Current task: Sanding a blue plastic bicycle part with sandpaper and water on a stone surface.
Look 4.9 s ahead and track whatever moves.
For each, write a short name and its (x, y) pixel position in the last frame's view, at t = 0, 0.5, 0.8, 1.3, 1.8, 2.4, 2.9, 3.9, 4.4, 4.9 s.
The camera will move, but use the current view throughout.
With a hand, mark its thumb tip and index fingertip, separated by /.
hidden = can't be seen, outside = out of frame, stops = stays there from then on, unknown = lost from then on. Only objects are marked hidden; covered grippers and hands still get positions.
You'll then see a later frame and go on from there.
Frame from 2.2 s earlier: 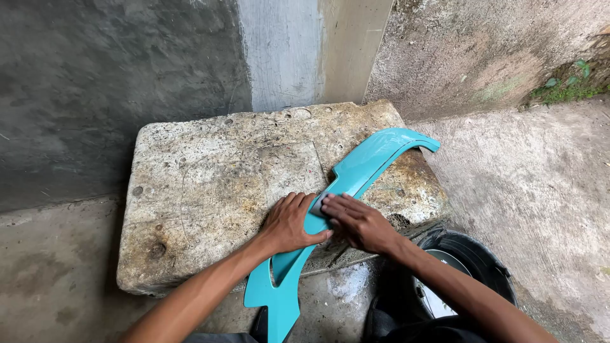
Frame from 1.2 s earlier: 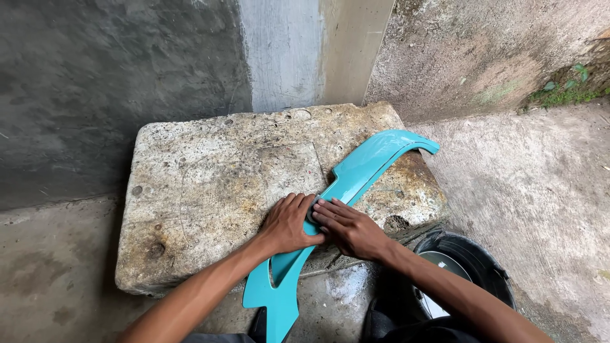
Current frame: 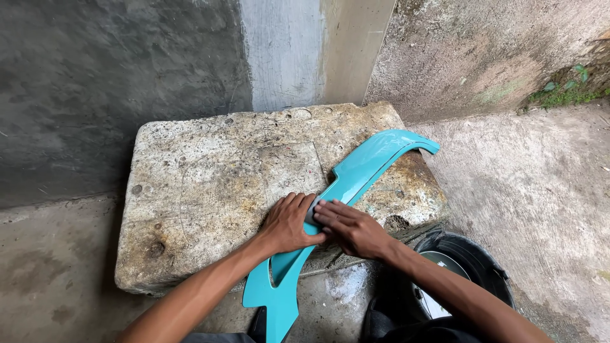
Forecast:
small grey sandpaper piece: (314, 213) (321, 202) (312, 216) (312, 216) (317, 206) (315, 210) (323, 197) (321, 199) (314, 206) (313, 207)
left hand: (328, 236)/(314, 200) (328, 235)/(314, 200) (328, 236)/(314, 199) (328, 237)/(314, 198) (327, 234)/(314, 199) (328, 234)/(314, 199) (328, 234)/(313, 200) (329, 235)/(315, 199) (327, 237)/(313, 189) (325, 238)/(315, 186)
right hand: (325, 229)/(313, 219) (329, 219)/(320, 209) (324, 229)/(312, 220) (323, 231)/(310, 220) (327, 225)/(315, 213) (324, 228)/(313, 216) (328, 217)/(318, 204) (329, 216)/(319, 206) (324, 221)/(314, 209) (320, 226)/(308, 215)

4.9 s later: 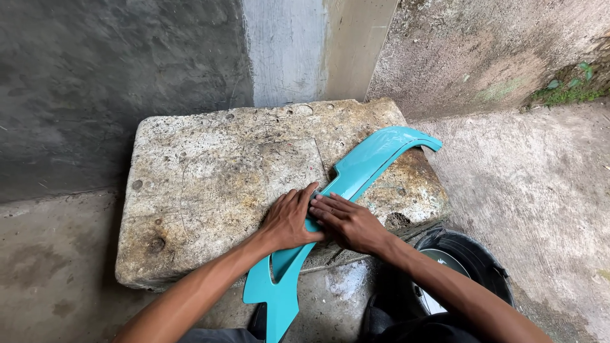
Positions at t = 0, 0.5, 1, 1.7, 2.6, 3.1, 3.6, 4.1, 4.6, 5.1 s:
small grey sandpaper piece: (315, 203) (312, 213) (313, 212) (316, 206) (320, 200) (325, 190) (328, 189) (322, 198) (315, 210) (314, 215)
left hand: (326, 235)/(317, 183) (324, 235)/(318, 185) (327, 236)/(318, 182) (328, 233)/(317, 190) stops
right hand: (321, 223)/(310, 211) (319, 230)/(308, 218) (320, 228)/(310, 216) (330, 224)/(317, 211) (329, 220)/(319, 206) (331, 210)/(322, 197) (337, 207)/(327, 193) (332, 217)/(321, 205) (329, 226)/(316, 216) (329, 233)/(315, 222)

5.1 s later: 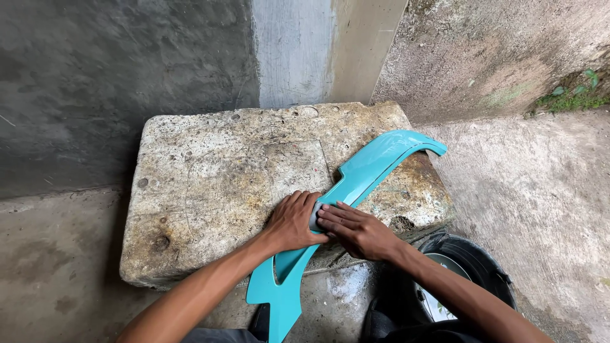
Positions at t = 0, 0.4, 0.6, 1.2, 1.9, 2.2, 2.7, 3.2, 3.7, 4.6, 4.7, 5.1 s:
small grey sandpaper piece: (317, 217) (333, 198) (320, 216) (320, 217) (324, 216) (328, 208) (342, 192) (334, 202) (334, 202) (333, 202) (330, 203) (334, 196)
right hand: (332, 235)/(318, 223) (342, 218)/(333, 204) (335, 234)/(321, 224) (334, 235)/(322, 225) (338, 231)/(327, 221) (338, 228)/(327, 216) (351, 211)/(342, 196) (346, 221)/(335, 207) (351, 224)/(335, 205) (339, 221)/(328, 200) (339, 221)/(327, 202) (353, 220)/(333, 196)

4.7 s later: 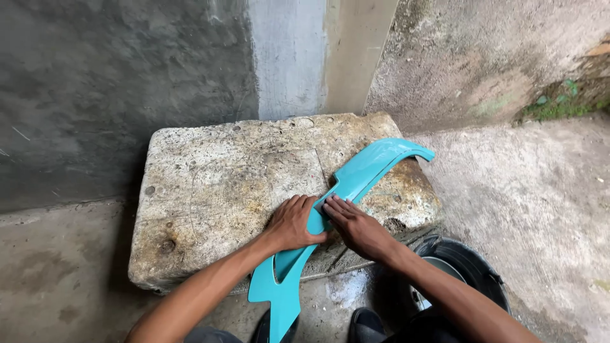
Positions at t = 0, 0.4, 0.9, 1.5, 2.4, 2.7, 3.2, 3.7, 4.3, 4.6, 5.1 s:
small grey sandpaper piece: (325, 207) (329, 200) (320, 208) (318, 207) (329, 192) (315, 210) (317, 209) (343, 187) (355, 183) stops
left hand: (329, 235)/(316, 201) (331, 232)/(318, 200) (331, 233)/(318, 200) (330, 233)/(316, 200) (330, 233)/(317, 200) (327, 236)/(315, 201) (329, 235)/(316, 200) (330, 236)/(328, 201) (333, 250)/(329, 208) (338, 256)/(330, 214) (340, 250)/(331, 209)
right hand: (334, 223)/(322, 205) (347, 222)/(328, 199) (339, 225)/(319, 209) (336, 227)/(315, 211) (344, 213)/(327, 198) (321, 232)/(312, 216) (331, 227)/(315, 213) (359, 200)/(344, 183) (371, 189)/(361, 179) stops

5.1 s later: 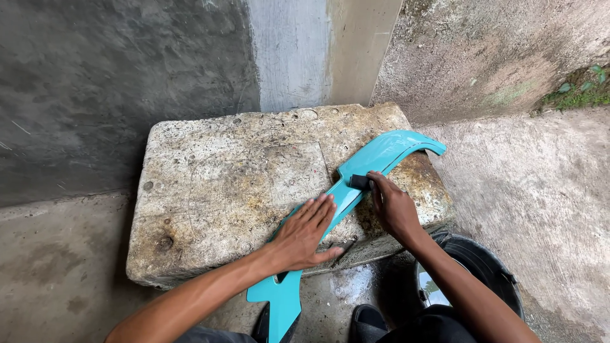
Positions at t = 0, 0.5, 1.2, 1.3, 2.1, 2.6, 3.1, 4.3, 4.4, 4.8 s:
small grey sandpaper piece: (359, 182) (359, 182) (433, 200) (438, 224) (412, 204) (389, 184) (325, 207) (349, 189) stops
curved turquoise plastic panel: (333, 201) (334, 201) (324, 199) (316, 195) (301, 201) (307, 197) (329, 203) stops
left hand: (342, 251)/(334, 207) (343, 256)/(340, 212) (335, 241)/(331, 200) (334, 236)/(332, 198) (314, 222)/(310, 189) (309, 224)/(311, 199) (304, 223)/(307, 216) (325, 239)/(324, 211) stops
right hand: (376, 189)/(368, 178) (376, 188)/(367, 177) (450, 194)/(445, 192) (451, 220)/(449, 222) (441, 266)/(447, 269) (400, 185)/(397, 175) (334, 220)/(329, 217) (357, 204)/(345, 195) stops

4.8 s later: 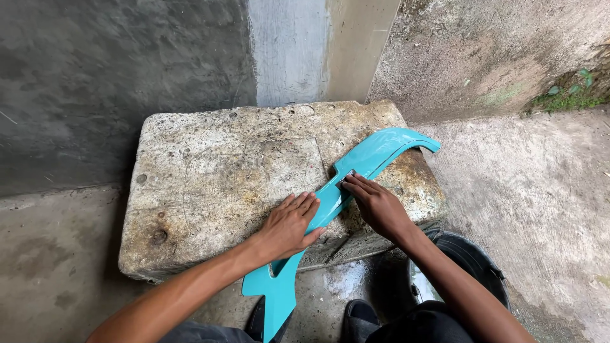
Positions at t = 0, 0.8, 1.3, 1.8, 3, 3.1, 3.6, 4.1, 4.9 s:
small grey sandpaper piece: (347, 180) (369, 165) (371, 165) (372, 166) (333, 178) (336, 176) (329, 186) (326, 187) (343, 172)
left hand: (323, 230)/(318, 202) (345, 211)/(340, 182) (341, 215)/(339, 188) (345, 203)/(342, 178) (315, 214)/(321, 203) (313, 214)/(320, 204) (322, 230)/(310, 191) stops
right hand: (356, 195)/(344, 186) (379, 180)/(368, 166) (381, 182)/(369, 168) (381, 182)/(369, 167) (348, 196)/(333, 184) (351, 194)/(335, 180) (346, 198)/(328, 189) (342, 205)/(325, 194) (359, 189)/(342, 175)

